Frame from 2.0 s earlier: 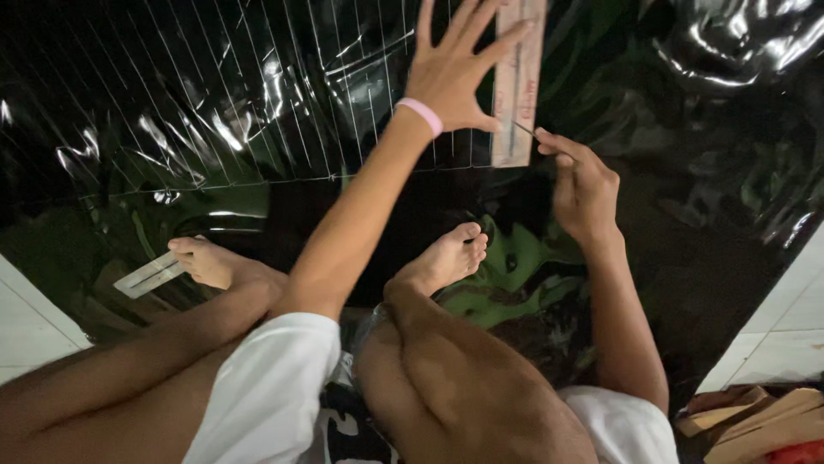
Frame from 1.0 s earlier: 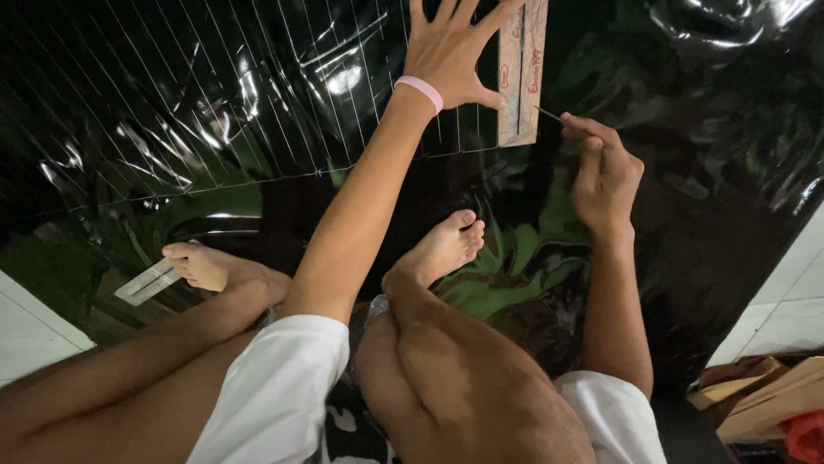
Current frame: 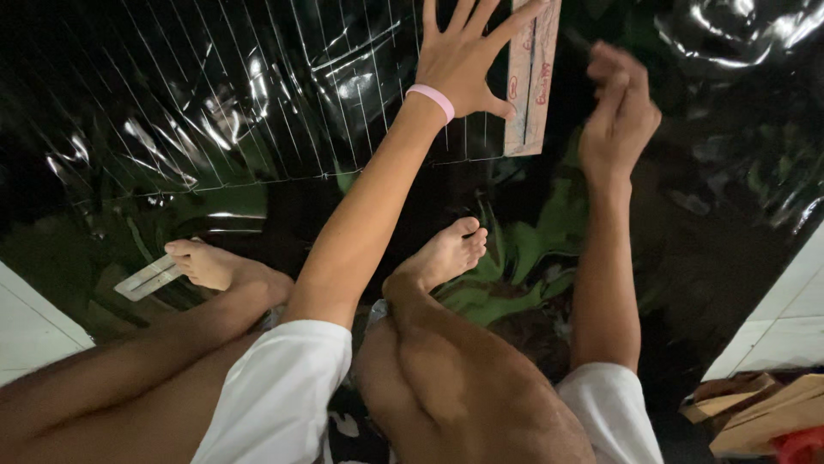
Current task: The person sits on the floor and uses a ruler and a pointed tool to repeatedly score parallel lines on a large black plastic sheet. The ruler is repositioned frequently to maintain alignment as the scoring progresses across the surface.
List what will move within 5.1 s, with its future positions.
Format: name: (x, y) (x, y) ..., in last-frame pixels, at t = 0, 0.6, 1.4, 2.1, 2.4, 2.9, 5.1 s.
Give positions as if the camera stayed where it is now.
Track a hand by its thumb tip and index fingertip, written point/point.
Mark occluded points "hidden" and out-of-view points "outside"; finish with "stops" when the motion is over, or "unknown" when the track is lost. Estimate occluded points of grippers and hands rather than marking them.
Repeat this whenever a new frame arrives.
thin pointed metal tool: (582, 45) (577, 87) (570, 136) (561, 126) (558, 122) (551, 115) hidden
left hand: (508, 116)/(539, 3) (503, 112)/outside (502, 100)/outside (502, 103)/outside (501, 105)/outside (520, 110)/outside (516, 103)/outside
right hand: (621, 70)/(603, 51) outside (591, 163)/(575, 145) (586, 91)/(570, 77) (563, 29)/(553, 17) (580, 143)/(570, 126) (589, 67)/(581, 48)

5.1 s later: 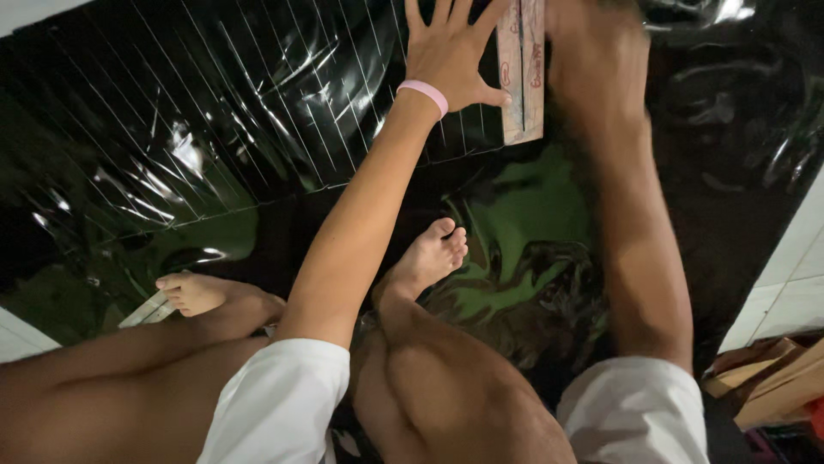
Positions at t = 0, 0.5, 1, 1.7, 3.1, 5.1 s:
long pinkish slotted ruler: (521, 59) (516, 70) (518, 53) outside (340, 24) (350, 61)
thin pointed metal tool: hidden (532, 148) hidden hidden (737, 397) (465, 151)
left hand: (503, 104)/outside (495, 101)/outside (498, 90)/outside outside (480, 286)/(468, 238) outside
right hand: (570, 63)/(559, 44) (569, 162)/(554, 148) (551, 4)/(554, 14) (525, 144)/(494, 136) (506, 445)/(520, 395) (395, 256)/(393, 231)

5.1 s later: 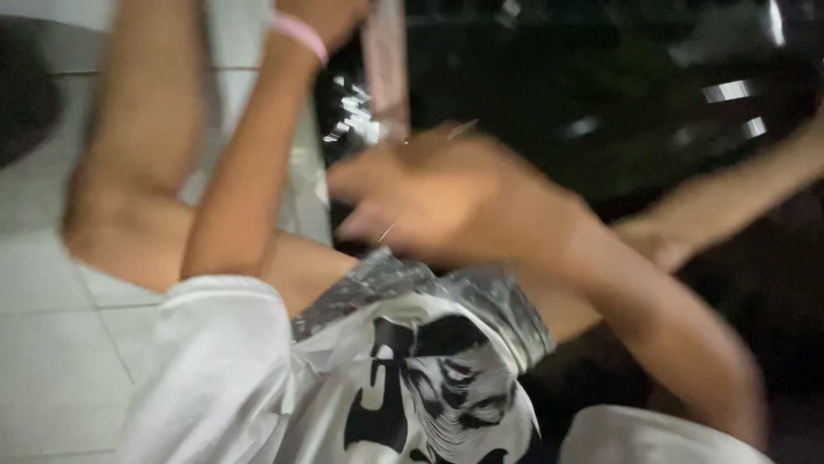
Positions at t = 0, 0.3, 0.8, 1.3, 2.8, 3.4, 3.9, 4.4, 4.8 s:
long pinkish slotted ruler: (385, 64) (444, 59) (413, 106) (401, 110) (399, 109) (395, 110) (392, 101) (412, 80) (414, 120)
thin pointed metal tool: (457, 131) (532, 128) (495, 169) (489, 165) (487, 163) hidden hidden hidden hidden
left hand: (371, 2)/(355, 6) (385, 156)/(371, 74) (382, 171)/(383, 82) (375, 180)/(381, 85) (377, 180)/(377, 92) (394, 171)/(416, 126) (398, 165)/(420, 129) (408, 161)/(420, 114) (393, 186)/(416, 105)
right hand: (391, 216)/(391, 192) (449, 142)/(480, 77) (412, 189)/(431, 132) (396, 194)/(417, 130) (395, 194)/(415, 131) (386, 163)/(376, 153) (380, 175)/(368, 176) (457, 34)/(456, 42) (447, 106)/(435, 97)

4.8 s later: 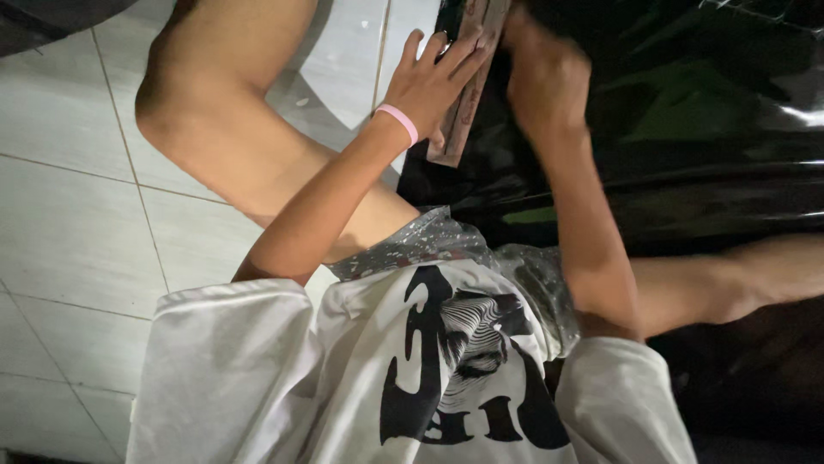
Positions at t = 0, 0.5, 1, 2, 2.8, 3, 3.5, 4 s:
long pinkish slotted ruler: (472, 67) (473, 77) (477, 81) (523, 75) (520, 82) stops
left hand: (434, 142)/(480, 48) (441, 141)/(489, 45) (446, 140)/(469, 31) (481, 145)/(528, 46) (479, 136)/(515, 25) (479, 137)/(514, 27) (479, 140)/(513, 26) (478, 133)/(539, 29)
right hand: (519, 56)/(509, 43) (471, 189)/(454, 177) (514, 54)/(506, 39) (506, 166)/(543, 112) (493, 172)/(532, 108) (493, 173)/(531, 109) (493, 171)/(531, 107) (652, 53)/(640, 48)

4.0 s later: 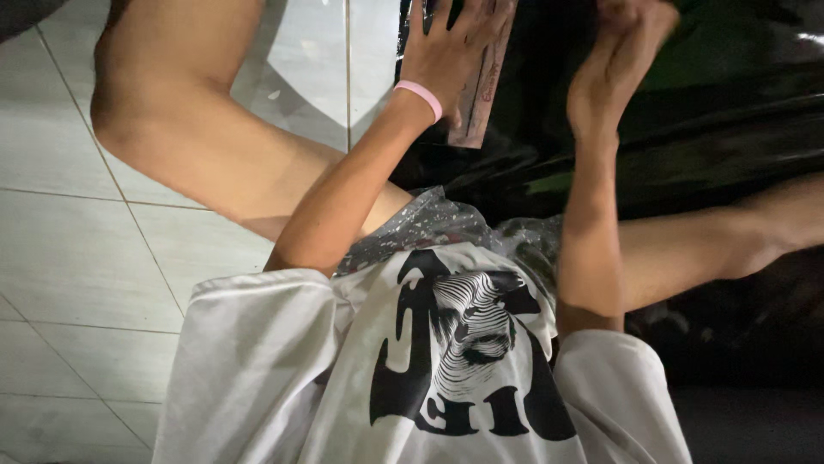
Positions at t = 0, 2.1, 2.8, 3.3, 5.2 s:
long pinkish slotted ruler: (485, 64) (490, 65) (522, 59) (519, 71) (520, 67)
left hand: (451, 119)/(499, 3) (459, 124)/(480, 3) (483, 138)/(537, 26) stops

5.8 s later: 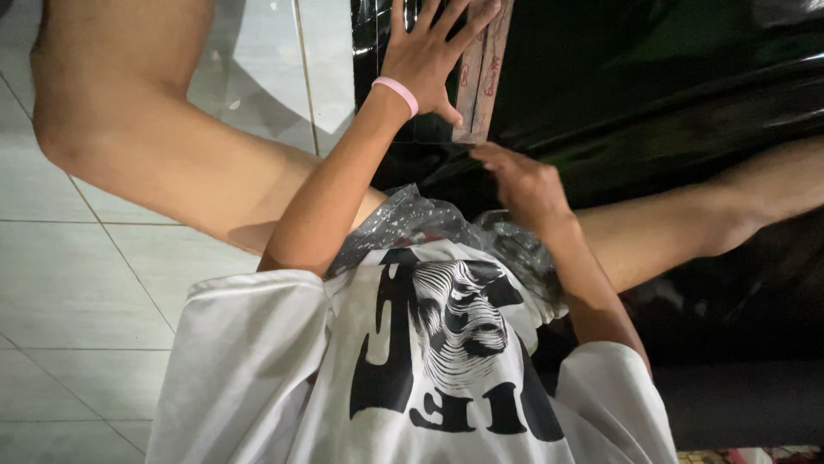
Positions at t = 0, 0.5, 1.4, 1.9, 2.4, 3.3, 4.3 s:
long pinkish slotted ruler: (484, 59) (486, 54) (527, 52) (524, 35) (514, 36) (508, 33) (507, 39)
thin pointed metal tool: (469, 148) hidden hidden (605, 132) hidden hidden hidden
left hand: (455, 121)/(495, 1) (454, 123)/outside (505, 49)/(477, 2) outside (483, 68)/outside (476, 93)/outside (478, 97)/outside
right hand: (504, 170)/(484, 151) outside (512, 151)/(550, 101) (499, 142)/(542, 69) (498, 132)/(533, 59) (493, 135)/(525, 60) (492, 133)/(526, 57)

